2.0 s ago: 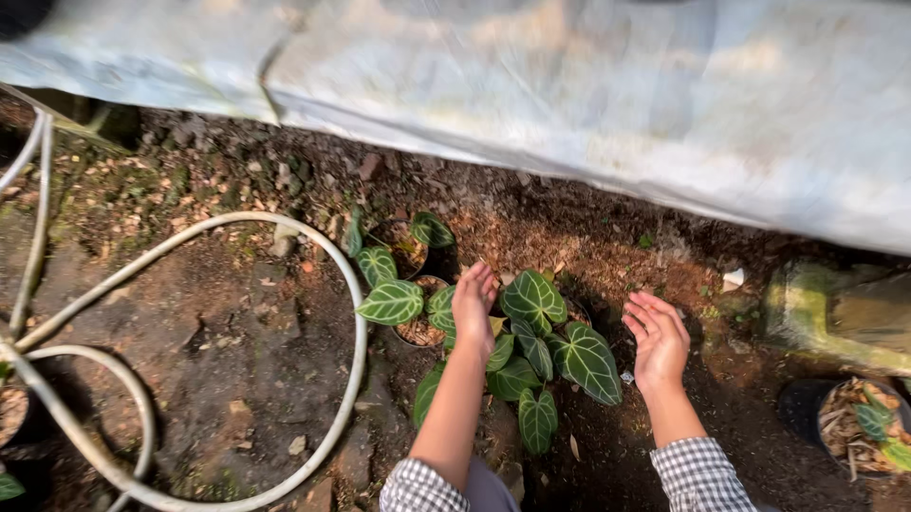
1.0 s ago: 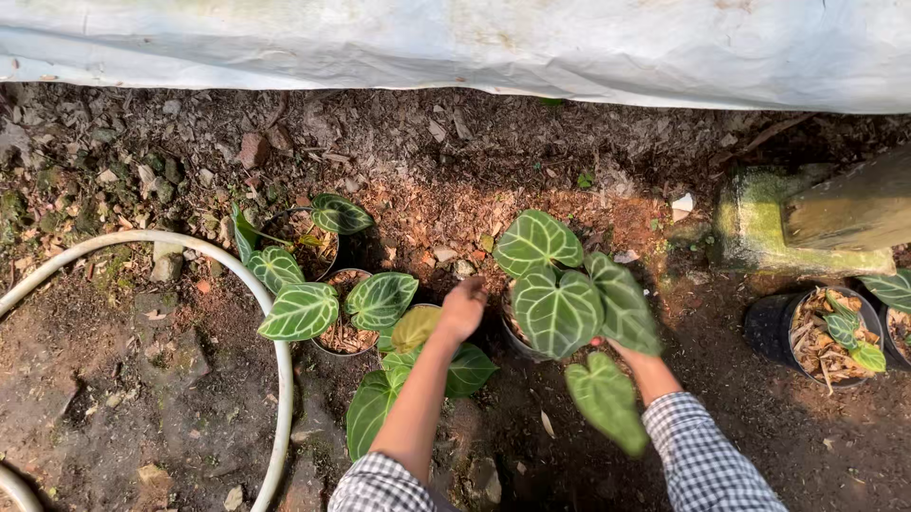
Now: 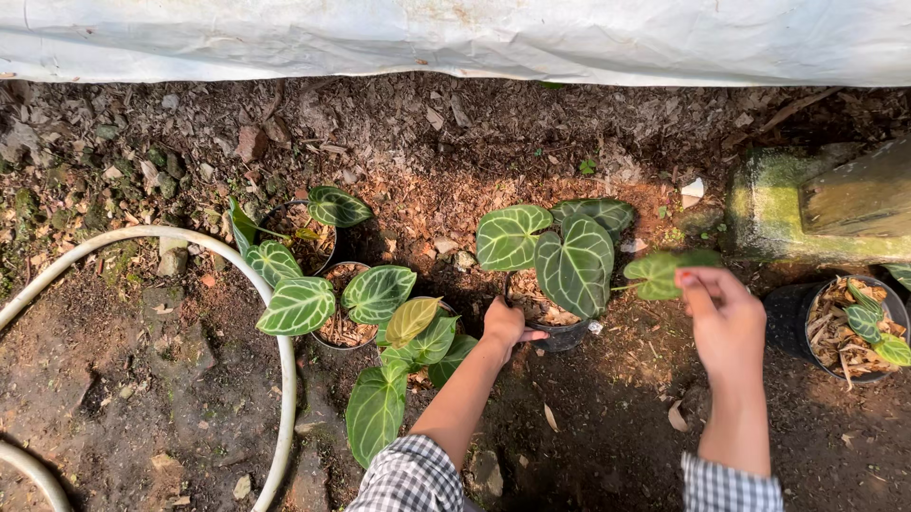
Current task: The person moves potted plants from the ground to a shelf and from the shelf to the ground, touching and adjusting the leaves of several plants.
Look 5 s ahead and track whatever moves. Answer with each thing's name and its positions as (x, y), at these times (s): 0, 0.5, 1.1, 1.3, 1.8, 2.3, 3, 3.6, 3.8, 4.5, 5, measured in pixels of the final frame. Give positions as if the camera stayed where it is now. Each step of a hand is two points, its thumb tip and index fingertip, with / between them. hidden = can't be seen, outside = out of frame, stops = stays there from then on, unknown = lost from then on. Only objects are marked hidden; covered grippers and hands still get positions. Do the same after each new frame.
potted anthurium with large dark white-veined leaves: (558, 279) (573, 284) (559, 279) (547, 267) (541, 273) (561, 263) (523, 247) (488, 257) (440, 262) (464, 300) hidden
left hand: (518, 310)/(516, 299) (544, 306)/(532, 302) (522, 300)/(508, 278) (523, 287)/(490, 273) (499, 285)/(485, 268) (516, 269)/(512, 250) (470, 260)/(476, 243) (432, 273)/(432, 252) (384, 259)/(389, 244) (287, 392)/(336, 342) unknown
right hand: (687, 284)/(680, 277) (592, 325)/(593, 318) (587, 315)/(581, 308) (580, 300)/(572, 298) (579, 303)/(570, 298) (602, 293)/(600, 287) (595, 242)/(583, 232) (540, 265)/(536, 253) (520, 269)/(509, 250) (587, 312)/(563, 306) (832, 312)/(768, 280)

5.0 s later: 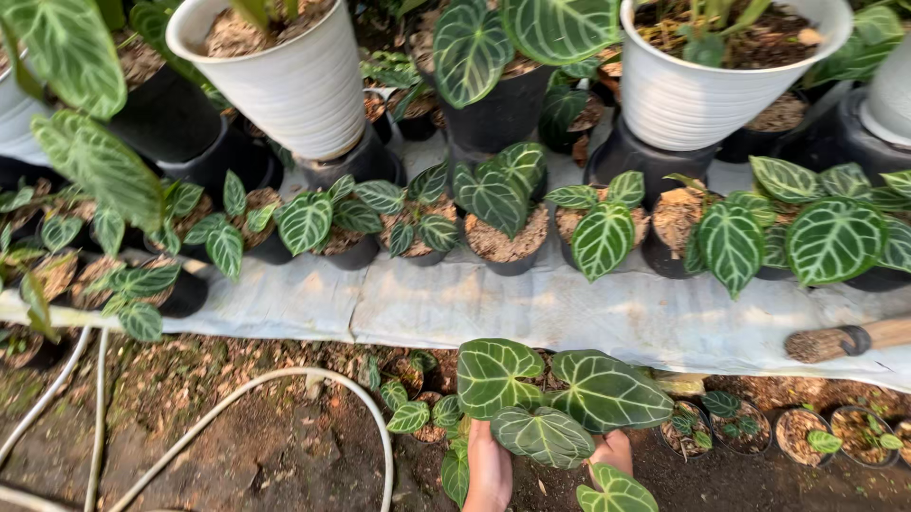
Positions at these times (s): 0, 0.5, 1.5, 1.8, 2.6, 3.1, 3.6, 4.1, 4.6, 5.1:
potted anthurium with large dark white-veined leaves: (548, 398) (588, 356) (587, 317) (584, 316) (592, 312) (605, 291) (612, 275) (627, 267) (617, 280) (612, 293)
left hand: (484, 407)/(493, 392) (538, 359)/(539, 347) (549, 349)/(548, 337) (542, 359)/(550, 348) (551, 361)/(561, 342) (562, 344)/(564, 328) (576, 317)/(575, 306) (592, 315)/(570, 306) (569, 313)/(569, 299) (557, 333)/(561, 327)
right hand: (584, 423)/(574, 416) (617, 399)/(615, 381) (646, 311)/(641, 294) (630, 240)/(620, 241) (629, 242)/(597, 262) (627, 260)/(612, 258) (648, 279)/(640, 269) (665, 286)/(659, 271) (655, 312)/(647, 306) (642, 317)/(637, 311)

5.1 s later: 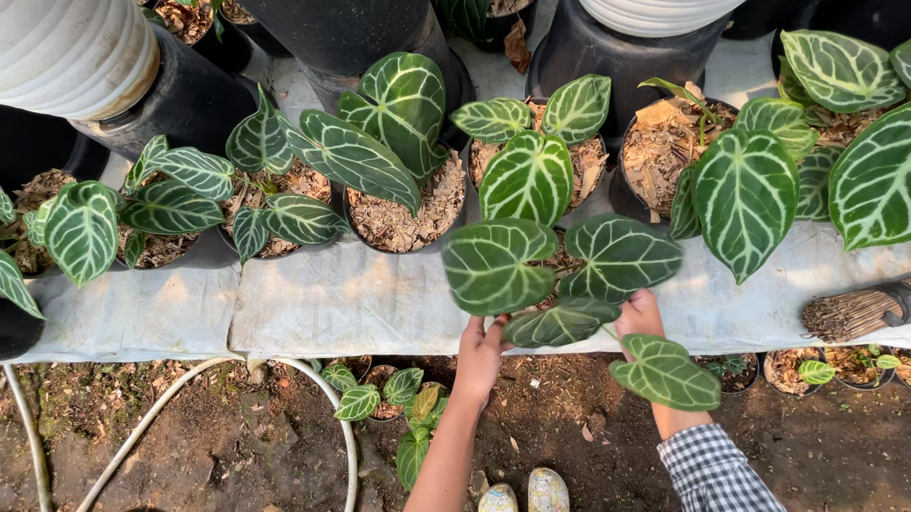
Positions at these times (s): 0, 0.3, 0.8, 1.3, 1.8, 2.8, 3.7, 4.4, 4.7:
potted anthurium with large dark white-veined leaves: (561, 277) (554, 275) (552, 276) (544, 302) (544, 302) (544, 302) hidden hidden hidden
potted plant with green leaves and one yellow-brown leaf: (424, 421) (424, 421) (424, 421) (424, 421) (424, 421) (424, 421) (424, 421) (452, 453) (474, 430)
left hand: (497, 328)/(503, 316) (497, 326)/(497, 302) (495, 329)/(492, 309) (475, 370)/(473, 338) (440, 426)/(443, 396) (305, 470)/(316, 440) (379, 481)/(385, 473) (418, 462)/(417, 444) (425, 437)/(428, 424)
right hand: (603, 292)/(597, 284) (604, 283)/(598, 292) (612, 292)/(604, 273) (589, 357)/(591, 332) (577, 346)/(577, 345) (487, 459)/(476, 443) (424, 434)/(424, 429) (466, 416)/(460, 412) (491, 411)/(491, 407)

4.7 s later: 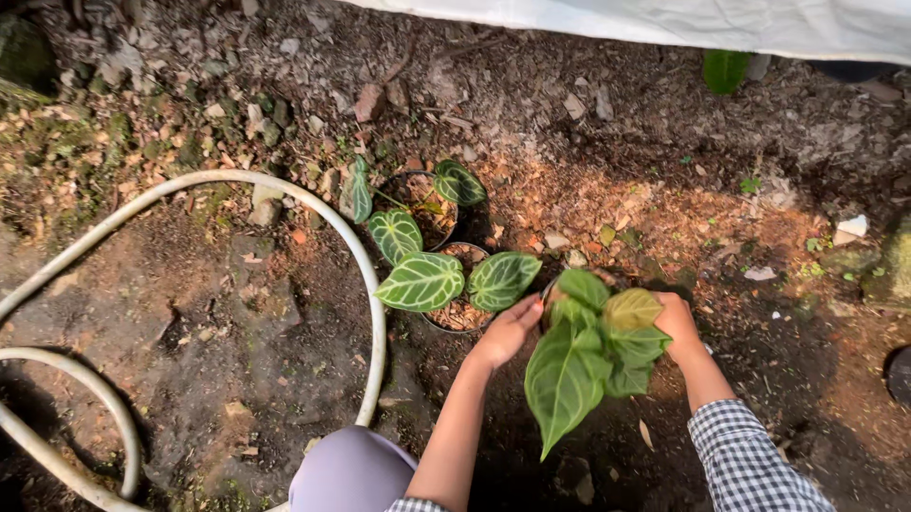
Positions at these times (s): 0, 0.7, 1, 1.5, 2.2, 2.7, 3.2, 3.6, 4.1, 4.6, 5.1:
potted plant with green leaves and one yellow-brown leaf: (591, 327) (563, 295) (564, 295) (561, 292) (561, 292) (561, 292) (564, 293) (581, 277) (540, 244) (429, 225) (338, 246)
left hand: (540, 303)/(537, 291) (524, 313)/(527, 298) (525, 331)/(533, 299) (529, 348)/(537, 302) (525, 338)/(537, 295) (529, 338)/(538, 293) (544, 353)/(544, 302) (541, 294)/(527, 265) (493, 241)/(488, 236) (359, 227)/(370, 223) (224, 232)/(253, 220)
right hand: (631, 304)/(628, 300) (630, 316)/(629, 304) (616, 273)/(619, 276) (625, 272)/(616, 263) (605, 288)/(606, 270) (607, 291)/(606, 273) (617, 311)/(628, 287) (641, 296)/(634, 296) (616, 256)/(604, 249) (522, 261)/(514, 232) (465, 271)/(472, 209)

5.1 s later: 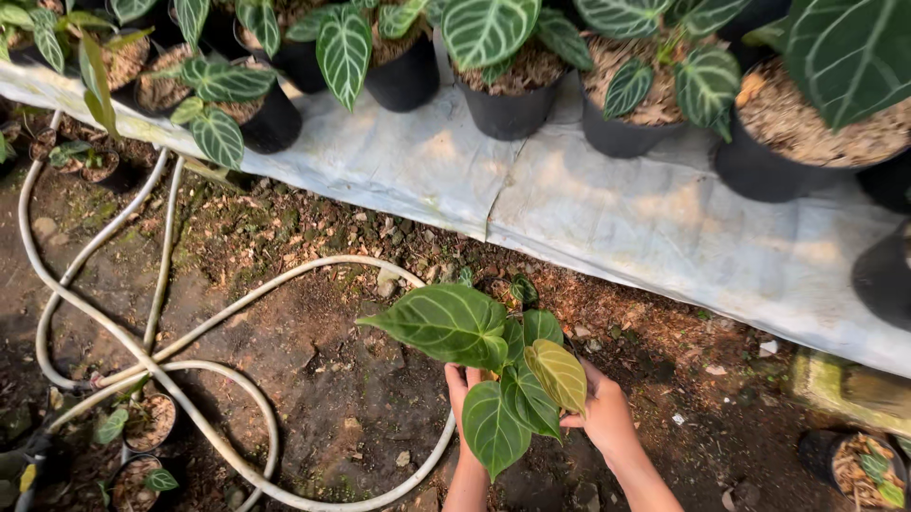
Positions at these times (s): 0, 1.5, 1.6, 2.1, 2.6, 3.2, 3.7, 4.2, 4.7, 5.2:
potted plant with green leaves and one yellow-brown leaf: (512, 367) (706, 295) (700, 291) (624, 276) (458, 278) (315, 253) (308, 214) (328, 174) (346, 162) (346, 178)
left hand: (472, 357)/(470, 346) (661, 275)/(635, 253) (661, 274)/(627, 251) (587, 270)/(567, 260) (411, 276)/(406, 269) (263, 256)/(270, 255) (260, 221)/(261, 215) (288, 178)/(290, 173) (311, 169)/(314, 164) (312, 190)/(312, 192)
right hand: (567, 388)/(567, 356) (766, 335)/(780, 296) (760, 334)/(774, 296) (693, 305)/(697, 268) (534, 291)/(531, 257) (384, 253)/(391, 210) (365, 214)/(381, 185) (386, 188)/(396, 160) (383, 179)/(396, 154) (393, 132)/(399, 130)

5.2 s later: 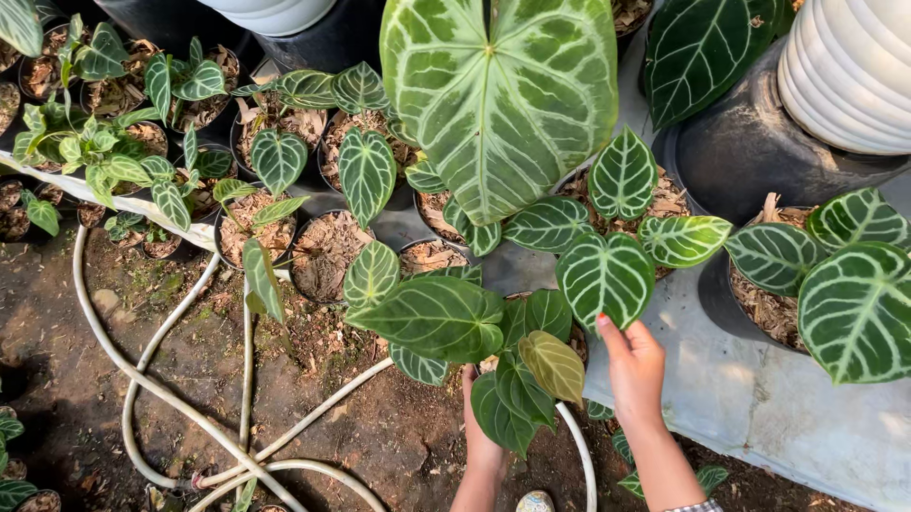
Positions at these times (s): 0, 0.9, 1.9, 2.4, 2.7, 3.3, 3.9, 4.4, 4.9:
potted plant with green leaves and one yellow-brown leaf: (518, 348) (526, 324) (519, 313) (533, 317) (531, 319) (531, 318) (527, 312) (540, 315) (655, 355)
left hand: (489, 379)/(474, 363) (497, 363)/(498, 350) (484, 367)/(496, 355) (489, 353)/(494, 335) (490, 363)/(496, 344) (493, 361)/(494, 337) (482, 336)/(492, 341) (495, 355)/(503, 351) (576, 380)/(585, 362)
right hand: (603, 321)/(600, 307) (609, 338)/(613, 320) (612, 305)/(612, 298) (614, 301)/(616, 295) (605, 300)/(607, 297) (589, 305)/(602, 292) (564, 364)/(586, 329) (575, 371)/(591, 337) (696, 410)/(702, 387)

